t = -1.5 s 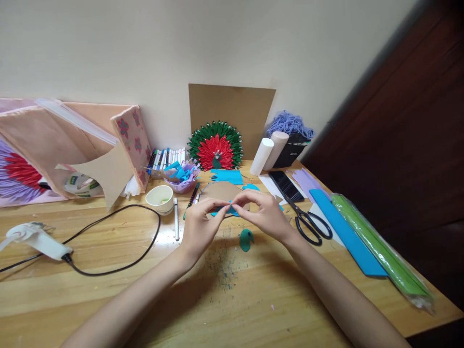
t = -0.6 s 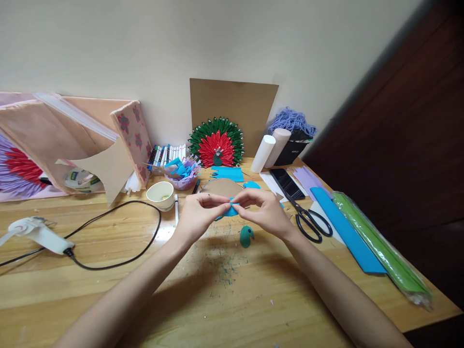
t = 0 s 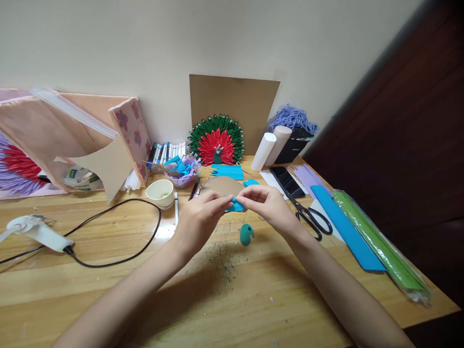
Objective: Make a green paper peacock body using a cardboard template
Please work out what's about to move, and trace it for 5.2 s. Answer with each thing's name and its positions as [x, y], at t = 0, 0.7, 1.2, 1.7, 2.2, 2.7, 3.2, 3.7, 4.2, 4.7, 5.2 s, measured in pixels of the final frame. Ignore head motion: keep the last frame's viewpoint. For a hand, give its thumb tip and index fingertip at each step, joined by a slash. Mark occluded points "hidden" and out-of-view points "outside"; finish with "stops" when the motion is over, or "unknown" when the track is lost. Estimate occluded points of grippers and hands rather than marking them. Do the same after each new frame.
left hand: [228, 206]/[235, 199] [232, 205]/[235, 200] [221, 193]/[222, 195] [237, 205]/[238, 210] [234, 203]/[238, 210] [233, 200]/[234, 209] [230, 200]/[231, 216] [228, 209]/[240, 204] [227, 209]/[236, 208] [231, 211]/[233, 212] [228, 208]/[235, 203]
right hand: [236, 199]/[237, 202] [243, 202]/[235, 202] [247, 197]/[245, 199] [243, 203]/[239, 203] [244, 207]/[235, 210] [239, 203]/[235, 200] [240, 202]/[240, 204] [236, 205]/[236, 211] [236, 206]/[236, 212] [243, 207]/[237, 209] [245, 207]/[246, 209]

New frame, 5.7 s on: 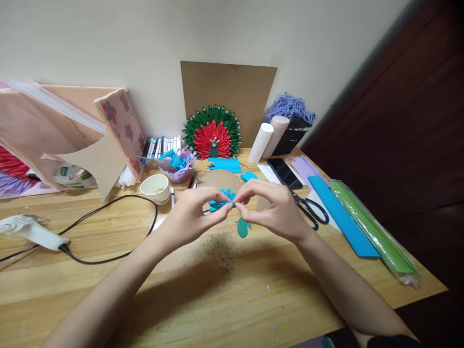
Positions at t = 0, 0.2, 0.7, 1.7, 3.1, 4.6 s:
small blue crepe paper petal: [233, 203] [232, 205] [227, 206] [231, 197] [233, 200] [222, 192]
left hand: [230, 207]/[231, 210] [232, 207]/[234, 210] [229, 205]/[227, 218] [219, 197]/[224, 191] [228, 204]/[233, 207] [221, 186]/[220, 193]
right hand: [239, 204]/[237, 207] [238, 205]/[232, 209] [234, 207]/[228, 210] [236, 196]/[240, 199] [237, 203]/[238, 202] [238, 200]/[236, 204]

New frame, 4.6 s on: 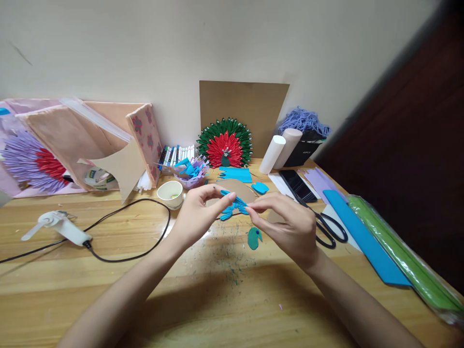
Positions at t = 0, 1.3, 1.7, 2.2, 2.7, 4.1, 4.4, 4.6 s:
small blue crepe paper petal: [236, 201] [229, 198] [227, 198] [227, 197] [230, 200] [214, 213] stops
left hand: [236, 194]/[234, 202] [237, 195]/[235, 206] [236, 194]/[235, 205] [234, 192]/[232, 204] [229, 190]/[228, 199] [209, 211]/[209, 210] stops
right hand: [252, 209]/[250, 213] [243, 211]/[243, 215] [241, 210]/[240, 211] [239, 209]/[239, 209] [238, 207]/[240, 211] [256, 221]/[252, 222] [257, 222]/[252, 225] [247, 225]/[243, 225]

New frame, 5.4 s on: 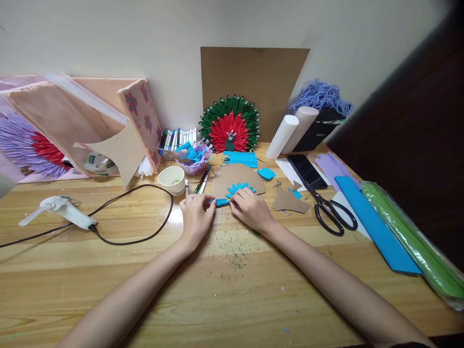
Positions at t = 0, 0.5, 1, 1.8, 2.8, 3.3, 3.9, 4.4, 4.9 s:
small blue crepe paper petal: [221, 202] [224, 202] [227, 201] [227, 200] [227, 204] [227, 205] [220, 200] [220, 199] [235, 209]
left hand: [214, 201]/[215, 201] [217, 201]/[217, 201] [221, 199]/[220, 197] [218, 197]/[218, 194] [229, 206]/[227, 203] [229, 206]/[230, 204] [218, 196]/[217, 198] [211, 198]/[210, 200] [228, 207]/[229, 206]
right hand: [232, 201]/[233, 204] [234, 201]/[234, 203] [237, 199]/[237, 201] [267, 191]/[264, 185] [265, 192]/[263, 189] [264, 193]/[263, 189] [263, 194]/[262, 189] [263, 196]/[260, 190] [246, 204]/[244, 200]

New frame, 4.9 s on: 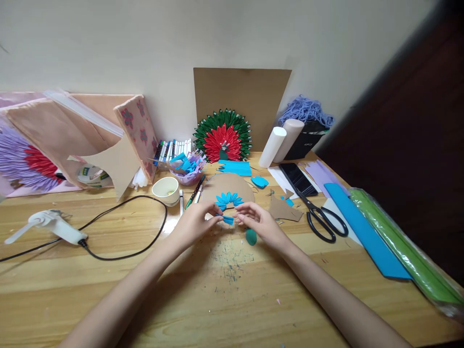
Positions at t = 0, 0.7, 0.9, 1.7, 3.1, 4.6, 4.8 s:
small blue crepe paper petal: [228, 219] [232, 214] [233, 213] [236, 214] [239, 210] [241, 217] [241, 217]
left hand: [221, 217]/[222, 217] [240, 221]/[233, 215] [239, 218]/[231, 214] [243, 221]/[234, 221] [237, 214]/[237, 220] [244, 221]/[238, 223] [243, 220]/[238, 223]
right hand: [239, 214]/[237, 209] [232, 221]/[236, 213] [233, 220]/[236, 213] [237, 217]/[238, 212] [237, 219]/[237, 216] [243, 210]/[242, 210] [242, 209]/[241, 210]

